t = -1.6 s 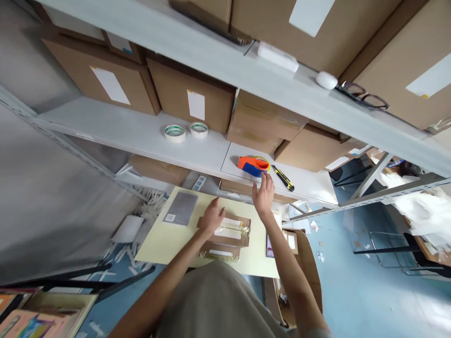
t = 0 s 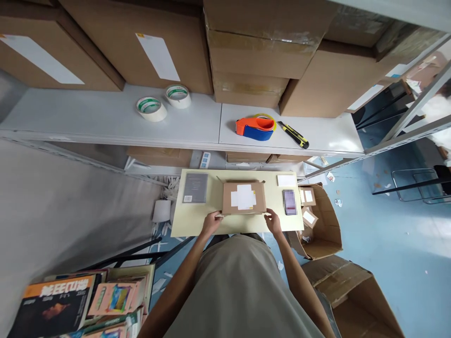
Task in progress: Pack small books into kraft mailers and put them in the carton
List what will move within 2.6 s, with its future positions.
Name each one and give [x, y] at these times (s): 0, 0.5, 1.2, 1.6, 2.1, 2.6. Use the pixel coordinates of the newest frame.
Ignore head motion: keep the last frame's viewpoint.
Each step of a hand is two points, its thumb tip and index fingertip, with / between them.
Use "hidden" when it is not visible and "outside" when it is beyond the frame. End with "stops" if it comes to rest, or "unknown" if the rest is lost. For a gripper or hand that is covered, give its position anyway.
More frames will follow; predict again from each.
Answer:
left hand: [222, 217]/[224, 214] [226, 195]/[224, 190] [223, 204]/[216, 193] [241, 203]/[244, 190] [244, 219]/[249, 218] [252, 215]/[255, 210]
right hand: [265, 213]/[263, 210] [264, 198]/[264, 196] [264, 209]/[266, 203] [272, 203]/[273, 198] [269, 200]/[266, 200] [265, 204]/[260, 205]

